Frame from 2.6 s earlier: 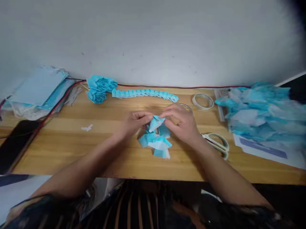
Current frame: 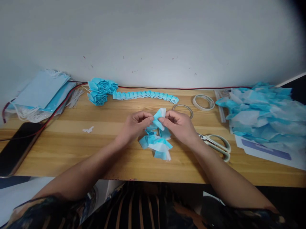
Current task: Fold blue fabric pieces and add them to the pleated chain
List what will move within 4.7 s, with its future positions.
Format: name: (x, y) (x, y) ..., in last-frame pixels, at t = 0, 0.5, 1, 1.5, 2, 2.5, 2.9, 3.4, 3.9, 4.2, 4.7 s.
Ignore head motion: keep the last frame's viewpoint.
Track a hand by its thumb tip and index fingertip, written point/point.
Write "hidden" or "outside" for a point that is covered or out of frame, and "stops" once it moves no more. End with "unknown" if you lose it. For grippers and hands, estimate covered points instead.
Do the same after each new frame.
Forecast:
folded blue fabric piece: (159, 118) (160, 117) (160, 117) (160, 117) (160, 118) (157, 120) (158, 124) (154, 116) stops
left hand: (156, 118)/(153, 122) (158, 119)/(152, 124) (157, 121)/(152, 123) (157, 119)/(153, 123) (154, 118)/(151, 124) (158, 121)/(158, 122) (159, 123)/(156, 127) (154, 116)/(152, 121) (153, 114)/(151, 120) (156, 115)/(152, 121) (157, 117)/(154, 121)
right hand: (158, 119)/(167, 125) (160, 116)/(166, 122) (159, 117)/(166, 123) (160, 117)/(165, 122) (159, 118)/(167, 124) (157, 119)/(163, 126) (158, 118)/(164, 125) (160, 118)/(150, 119) (160, 119)/(149, 121) (157, 120)/(155, 121) (156, 119)/(157, 113)

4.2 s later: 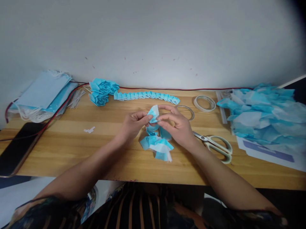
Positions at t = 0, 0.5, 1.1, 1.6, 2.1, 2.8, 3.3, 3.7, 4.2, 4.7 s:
folded blue fabric piece: (153, 114) (155, 116) (155, 117) (157, 125) (158, 123) (157, 126) (155, 122) stops
left hand: (157, 116)/(153, 122) (157, 118)/(155, 122) (162, 124)/(157, 125) (161, 127)/(157, 128) (161, 127)/(156, 129) (161, 128)/(157, 130) (160, 123)/(158, 125) (159, 121)/(158, 124) stops
right hand: (158, 121)/(155, 122) (157, 120)/(158, 114) (156, 122)/(154, 118) (160, 120)/(159, 122) (159, 123)/(156, 112) (160, 121)/(155, 123) (164, 121)/(150, 121) (164, 121)/(151, 119) (163, 117)/(159, 114) (159, 125)/(158, 115)

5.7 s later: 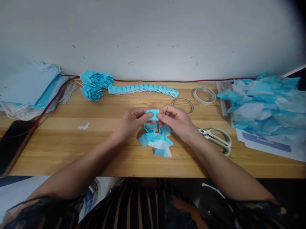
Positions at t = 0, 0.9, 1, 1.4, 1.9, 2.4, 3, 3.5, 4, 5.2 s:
small piece of tape: hidden hidden hidden hidden hidden hidden (188, 122) (188, 121) (188, 123) (156, 113)
right hand: (156, 115)/(159, 118) (157, 112)/(159, 119) (155, 114)/(160, 120) (156, 113)/(161, 117) (155, 113)/(160, 118) (157, 114)/(162, 119) (198, 125)/(194, 125) (193, 125)/(190, 124) (194, 124)/(191, 124) (160, 114)/(153, 115)

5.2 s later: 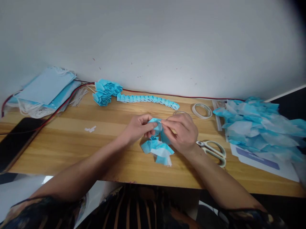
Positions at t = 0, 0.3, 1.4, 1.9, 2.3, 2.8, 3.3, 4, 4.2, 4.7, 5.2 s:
folded blue fabric piece: (156, 125) (156, 124) (155, 123) (154, 121) (158, 125) (159, 119) (159, 120) stops
left hand: (161, 125)/(153, 128) (162, 126)/(154, 129) (162, 124)/(156, 128) (156, 119)/(152, 124) (158, 126)/(155, 128) stops
right hand: (165, 123)/(158, 124) (164, 124)/(159, 125) (162, 125)/(157, 126) (166, 125)/(156, 121) (162, 126)/(157, 116) (161, 123)/(159, 113) (161, 123)/(159, 113) (190, 135)/(186, 133) (188, 133)/(184, 134) stops

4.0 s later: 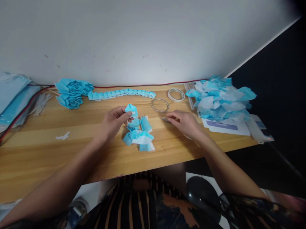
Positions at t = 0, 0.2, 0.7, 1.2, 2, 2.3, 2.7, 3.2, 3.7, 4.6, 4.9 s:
right hand: (168, 118)/(165, 118) (166, 118)/(163, 119) (166, 116)/(164, 119) (166, 116)/(163, 119) (189, 137)/(182, 120) (187, 135)/(183, 117) (190, 118)/(187, 116) (167, 112)/(167, 114) (172, 108)/(172, 110) (167, 119)/(169, 125) (172, 112)/(168, 114)

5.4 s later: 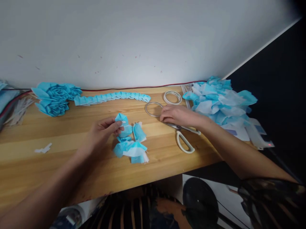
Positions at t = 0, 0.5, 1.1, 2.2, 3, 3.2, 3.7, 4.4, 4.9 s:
small piece of tape: hidden hidden hidden (163, 116) (160, 118) (160, 119) (158, 119) (139, 124) (129, 124)
right hand: (163, 119)/(162, 124) (164, 118)/(162, 121) (168, 120)/(167, 122) (166, 118)/(167, 122) (162, 119)/(163, 122) (162, 120)/(163, 122) (161, 119)/(162, 120) (142, 123)/(145, 125) (132, 122)/(134, 125)

